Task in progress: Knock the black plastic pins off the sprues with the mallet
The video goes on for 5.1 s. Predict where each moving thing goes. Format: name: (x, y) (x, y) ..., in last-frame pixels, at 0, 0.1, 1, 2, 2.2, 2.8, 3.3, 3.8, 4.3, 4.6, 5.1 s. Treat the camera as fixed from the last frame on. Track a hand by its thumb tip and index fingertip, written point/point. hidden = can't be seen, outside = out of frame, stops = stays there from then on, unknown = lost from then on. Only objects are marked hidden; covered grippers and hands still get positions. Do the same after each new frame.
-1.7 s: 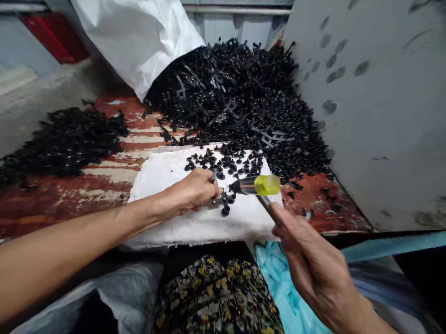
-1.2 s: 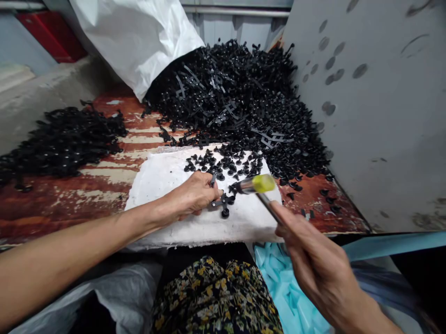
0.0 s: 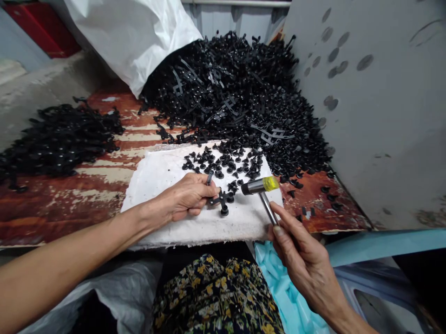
mallet with yellow and black head: (265, 197) (263, 198) (263, 199) (259, 187) (253, 190) (249, 193) (265, 195) (261, 192) stops
black plastic lattice sprue: (217, 196) (216, 196) (218, 199) (218, 201) (219, 201) (218, 204) (218, 204) (218, 204) (213, 210) (210, 221) (214, 225)
left hand: (217, 192)/(215, 190) (217, 192)/(215, 191) (219, 193)/(216, 192) (224, 195)/(218, 196) (224, 196)/(217, 196) (223, 195)/(217, 196) (223, 195)/(217, 197) (228, 194)/(223, 194) (224, 199)/(222, 206) (226, 205)/(208, 214) (227, 209)/(212, 224)
right hand: (275, 229)/(269, 202) (273, 230)/(266, 203) (272, 231)/(266, 204) (285, 228)/(268, 194) (287, 228)/(268, 195) (283, 231)/(266, 197) (286, 233)/(276, 199) (272, 221)/(263, 198) stops

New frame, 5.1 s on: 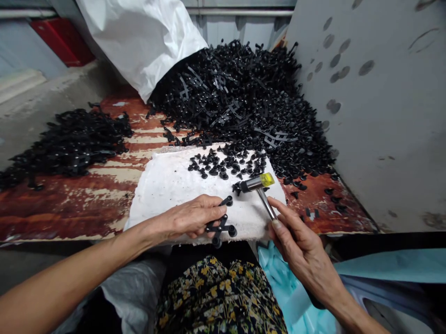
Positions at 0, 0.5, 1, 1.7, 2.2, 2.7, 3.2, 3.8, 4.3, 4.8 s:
mallet with yellow and black head: (262, 193) (261, 193) (259, 194) (258, 190) (247, 196) (245, 198) (247, 181) (266, 186) (282, 186) (272, 191)
black plastic lattice sprue: (220, 224) (220, 223) (219, 223) (216, 221) (215, 223) (215, 221) (235, 221) (233, 213) (233, 199) (230, 200)
left hand: (232, 208)/(217, 223) (233, 207)/(218, 223) (231, 209)/(215, 223) (225, 212)/(212, 222) (228, 211)/(209, 223) (227, 212)/(211, 222) (241, 221)/(222, 231) (234, 201)/(221, 220) (243, 196)/(228, 203) (240, 189)/(241, 191)

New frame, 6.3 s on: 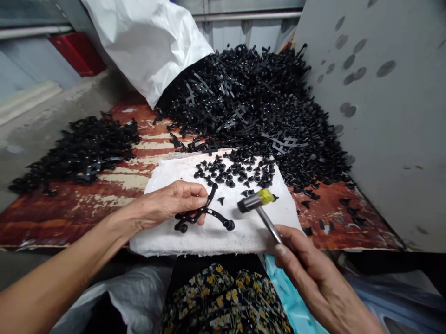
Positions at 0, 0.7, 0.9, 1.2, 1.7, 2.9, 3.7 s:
mallet with yellow and black head: (261, 211) (236, 187) (252, 191) (256, 198) (256, 198) (254, 198) (225, 188)
black plastic lattice sprue: (204, 211) (189, 220) (199, 215) (205, 212) stops
left hand: (214, 201)/(203, 212) (203, 214)/(191, 222) (213, 207)/(199, 218) (218, 206)/(206, 215) (221, 205)/(205, 213) (218, 205)/(200, 209) (212, 206)/(198, 213)
right hand: (277, 244)/(268, 235) (251, 214)/(244, 205) (259, 221)/(252, 213) (261, 224)/(253, 218) (262, 225)/(254, 218) (263, 226)/(255, 214) (261, 220)/(235, 188)

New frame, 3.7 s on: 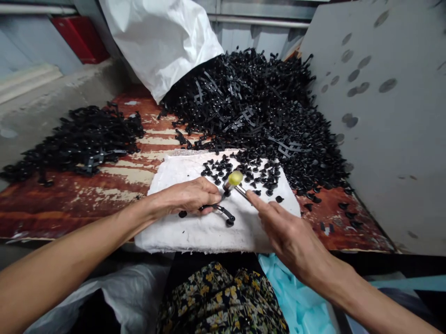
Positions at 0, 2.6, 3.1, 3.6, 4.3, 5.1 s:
mallet with yellow and black head: (240, 187) (340, 210) (355, 225) (372, 242) (314, 213) (311, 213)
black plastic lattice sprue: (214, 207) hidden hidden hidden (139, 130) (139, 130)
black plastic lattice sprue: hidden (280, 220) (307, 239) (343, 265) (251, 214) (243, 201)
left hand: (222, 204)/(208, 211) (246, 230)/(253, 218) unknown
right hand: (273, 220)/(251, 188) (317, 233)/(304, 235) unknown

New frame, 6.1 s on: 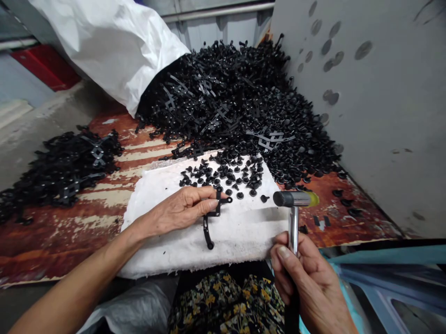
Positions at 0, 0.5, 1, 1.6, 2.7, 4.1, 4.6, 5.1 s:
mallet with yellow and black head: (294, 212) (294, 212) (293, 211) (292, 212) (292, 212) (258, 186) (240, 188) (241, 191)
black plastic lattice sprue: (211, 210) (211, 211) (206, 214) (206, 217) (208, 217) (207, 219) (206, 219) (207, 223)
left hand: (221, 201)/(213, 213) (226, 195)/(211, 211) (224, 201)/(210, 214) (222, 202)/(211, 216) (225, 204)/(212, 216) (214, 205)/(204, 219) (215, 206)/(203, 219) (218, 213)/(208, 227)
right hand: (277, 242)/(275, 241) (278, 241)/(276, 242) (275, 241)/(276, 241) (274, 242)/(274, 241) (275, 242)/(275, 242) (274, 237)/(256, 197) (270, 235)/(248, 196) (257, 224)/(241, 200)

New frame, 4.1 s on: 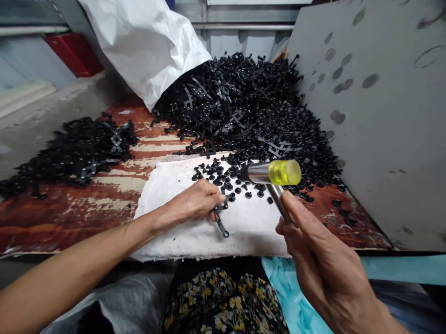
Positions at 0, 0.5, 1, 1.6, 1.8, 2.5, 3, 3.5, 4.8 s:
mallet with yellow and black head: (273, 184) (255, 185) (254, 188) (259, 172) (262, 175) (285, 184) (285, 184) (285, 184) (275, 187)
black plastic lattice sprue: (218, 212) (217, 211) (219, 215) (237, 215) (232, 205) (225, 192) (225, 192) (225, 192) (235, 194)
left hand: (226, 200)/(216, 211) (226, 201)/(215, 210) (229, 207)/(219, 218) (245, 211)/(228, 200) (238, 199)/(225, 199) (228, 185)/(223, 188) (229, 185)/(223, 187) (229, 185)/(223, 186) (239, 186)/(232, 188)
right hand: (282, 230)/(273, 191) (278, 229)/(266, 190) (267, 218)/(253, 196) (250, 201)/(252, 205) (257, 202)/(255, 209) (277, 210)/(272, 213) (278, 210)/(273, 212) (277, 210)/(273, 213) (286, 216)/(278, 194)

